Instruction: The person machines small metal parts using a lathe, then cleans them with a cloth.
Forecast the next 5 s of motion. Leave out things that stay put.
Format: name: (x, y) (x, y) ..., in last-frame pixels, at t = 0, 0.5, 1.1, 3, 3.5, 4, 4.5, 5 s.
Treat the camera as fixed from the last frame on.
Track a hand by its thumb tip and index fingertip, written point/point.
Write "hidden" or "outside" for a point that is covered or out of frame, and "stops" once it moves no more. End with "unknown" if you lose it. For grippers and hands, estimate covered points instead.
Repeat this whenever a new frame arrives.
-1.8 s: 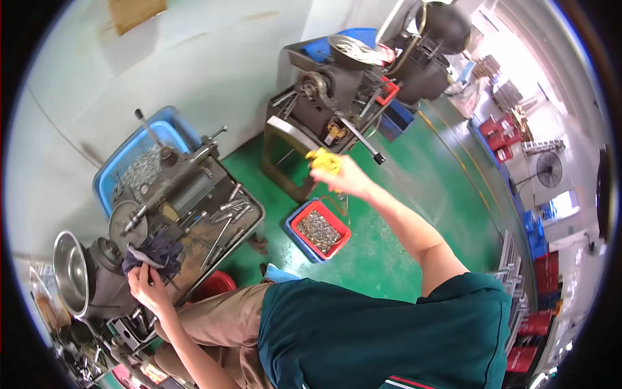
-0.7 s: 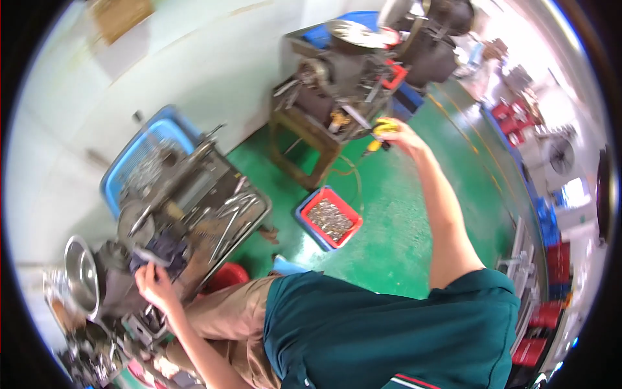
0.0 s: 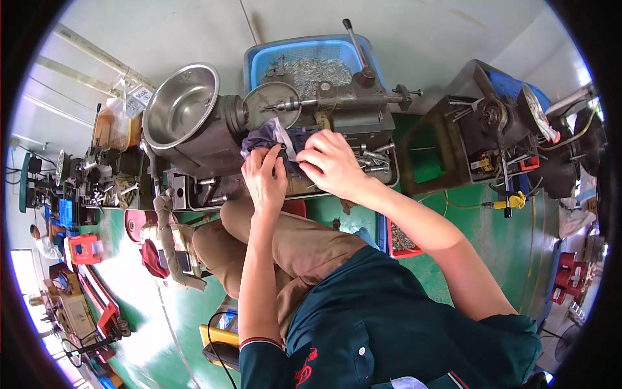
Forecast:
small metal pin: hidden (292, 169) hidden hidden hidden hidden (342, 193) (329, 203)
cloth-wrapped lathe lever: (168, 238) (165, 219) (168, 234) (214, 245) (213, 235) (194, 230) (172, 224) (167, 236)
left hand: (280, 160)/(278, 147) (160, 223)/(151, 216) (180, 253)/(177, 258) (194, 268)/(185, 264) (196, 268)/(188, 264) (195, 265)/(185, 259) (178, 249)/(174, 251) (293, 215)/(293, 209)
right hand: (308, 166)/(307, 159) (302, 175)/(309, 171) (286, 230)/(291, 229) (286, 320)/(289, 317) (308, 301)/(310, 298) (310, 231)/(312, 228) (344, 190)/(346, 190) (335, 199)/(339, 196)

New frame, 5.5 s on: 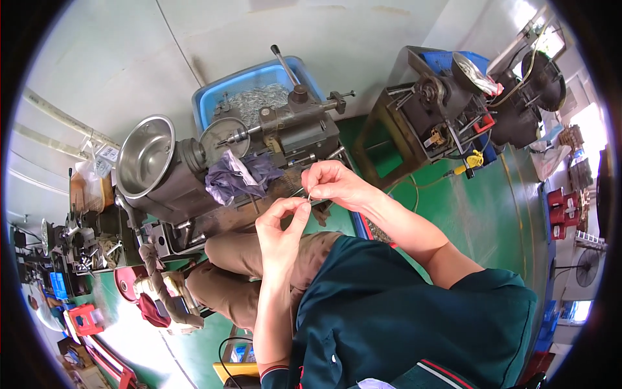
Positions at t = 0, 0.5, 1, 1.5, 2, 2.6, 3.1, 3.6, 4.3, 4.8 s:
yellow air blow gun: (473, 160) (473, 160) (473, 160) (474, 160) (499, 156) (441, 176) (370, 168) (380, 167) (375, 179) (491, 150)
small metal pin: (309, 197) (324, 184) (329, 171) (333, 175) (328, 178) (332, 155) (296, 128) (299, 130) (291, 149) (273, 163)
left hand: (307, 207)/(306, 203) (320, 192)/(320, 192) (326, 177)/(326, 179) (327, 180)/(328, 181) (323, 185)/(324, 185) (329, 161)/(327, 162) (294, 138)/(290, 138) (295, 141)/(294, 140) (288, 158)/(288, 156) (269, 168)/(271, 171)
right hand: (313, 193)/(315, 191) (353, 160)/(350, 174) (443, 186)/(456, 186) (462, 162)/(462, 161) (486, 155)/(484, 156) (422, 180)/(426, 172) (348, 185)/(348, 172) (358, 187)/(360, 177) (357, 198)/(357, 183) (467, 156)/(470, 148)

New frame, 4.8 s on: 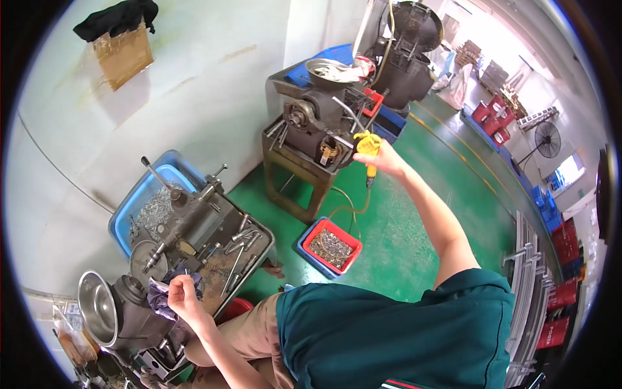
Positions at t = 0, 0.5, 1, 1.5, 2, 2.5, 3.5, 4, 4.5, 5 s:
yellow air blow gun: (368, 145) (384, 140) (375, 150) (371, 154) stops
small metal pin: (187, 272) (189, 282) (202, 281) (210, 288) (205, 306) (168, 267) (135, 272) (135, 273) (134, 272) hidden
left hand: (186, 278)/(189, 280) (190, 288)/(191, 288) (200, 288)/(201, 287) (212, 295)/(212, 293) (204, 311)/(207, 309) (181, 359)/(171, 357) outside outside outside outside
right hand: (356, 159)/(357, 148) (373, 155)/(376, 145) (366, 162)/(369, 153) (254, 254)/(256, 249) (207, 305)/(203, 304) (170, 264)/(169, 264) (146, 273)/(141, 270) (144, 274)/(141, 270) (145, 274)/(141, 270) (144, 196)/(147, 182)

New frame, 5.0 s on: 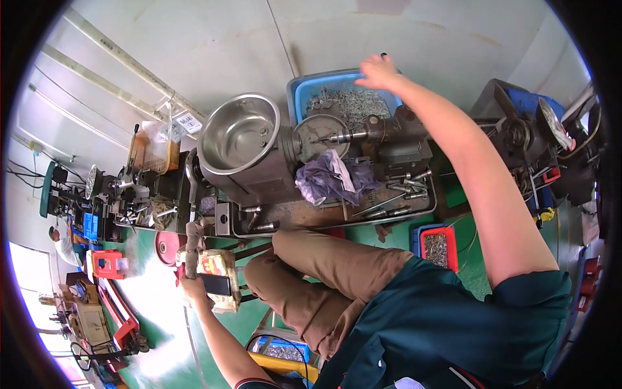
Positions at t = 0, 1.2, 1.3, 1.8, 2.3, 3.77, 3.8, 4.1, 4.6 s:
cloth-wrapped lathe lever: (191, 251) (193, 249) (192, 249) (194, 250) (193, 250) (216, 250) stops
steel tailstock lever with black grip: (393, 78) (445, 121) (445, 120) (441, 107) (402, 77) stops
left hand: (193, 272)/(188, 272) (195, 271)/(190, 271) (196, 272)/(190, 270) (198, 275)/(192, 274) (198, 274)/(193, 274) (224, 276)/(220, 281) stops
right hand: (359, 83)/(368, 75) (454, 128)/(469, 137) (454, 127)/(469, 137) (452, 108)/(460, 102) (310, 143)/(308, 138) (346, 190)/(347, 182) (346, 190)/(347, 183) (345, 191)/(347, 184) (317, 133)/(317, 128)

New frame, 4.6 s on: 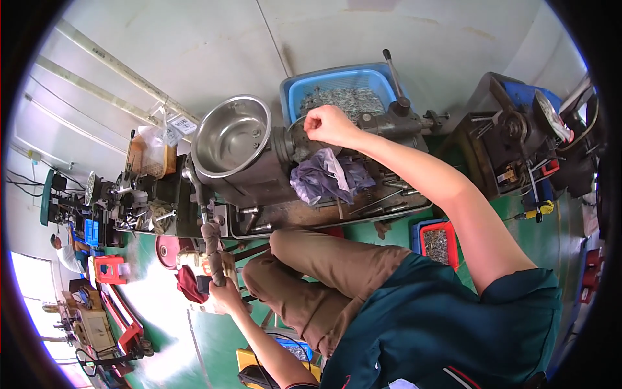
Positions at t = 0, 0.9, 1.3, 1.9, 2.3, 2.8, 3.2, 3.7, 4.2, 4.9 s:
small metal pin: (303, 127) (293, 133) (292, 132) hidden hidden hidden hidden hidden (296, 141) (305, 138)
cloth-wrapped lathe lever: (214, 253) (214, 253) (196, 255) (191, 253) (191, 254) (192, 253) (191, 253) (191, 254) (206, 256) (212, 255)
steel tailstock lever with black grip: (394, 73) (394, 73) (394, 73) (412, 84) (438, 114) (437, 116) (435, 115) (388, 73) stops
left hand: (225, 276)/(220, 283) (225, 275)/(220, 283) (200, 279)/(195, 280) (194, 272)/(190, 275) (196, 277)/(190, 276) (195, 272)/(190, 275) (195, 274)/(188, 275) (195, 278)/(189, 278) (216, 282)/(207, 283) (223, 279)/(216, 284)
right hand: (310, 133)/(309, 128) (303, 142)/(299, 135) (301, 142)/(301, 134) (404, 76)/(415, 77) (447, 119)/(463, 126) (447, 121)/(463, 129) (447, 122)/(463, 130) (345, 110)/(348, 101) (303, 145)/(301, 140) (315, 140)/(315, 134)

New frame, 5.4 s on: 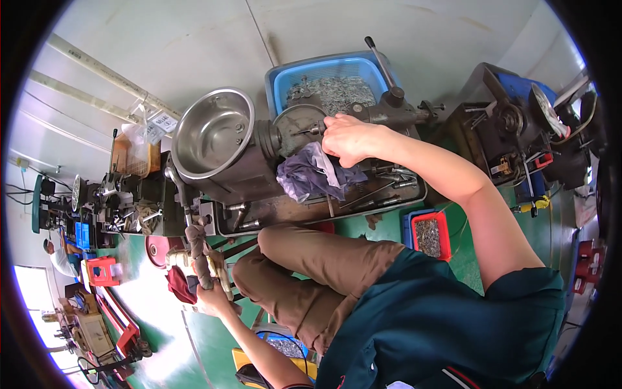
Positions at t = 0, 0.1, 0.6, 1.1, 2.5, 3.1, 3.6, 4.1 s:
small metal pin: (307, 138) (310, 140) (328, 147) hidden hidden (291, 125) (282, 133) (281, 135)
right hand: (348, 156)/(343, 154) (344, 159)/(343, 156) (340, 159)/(343, 154) (348, 155)/(348, 150) (325, 173)/(322, 171) (299, 123)/(298, 119) (292, 136)/(287, 132) (289, 136)/(286, 128)

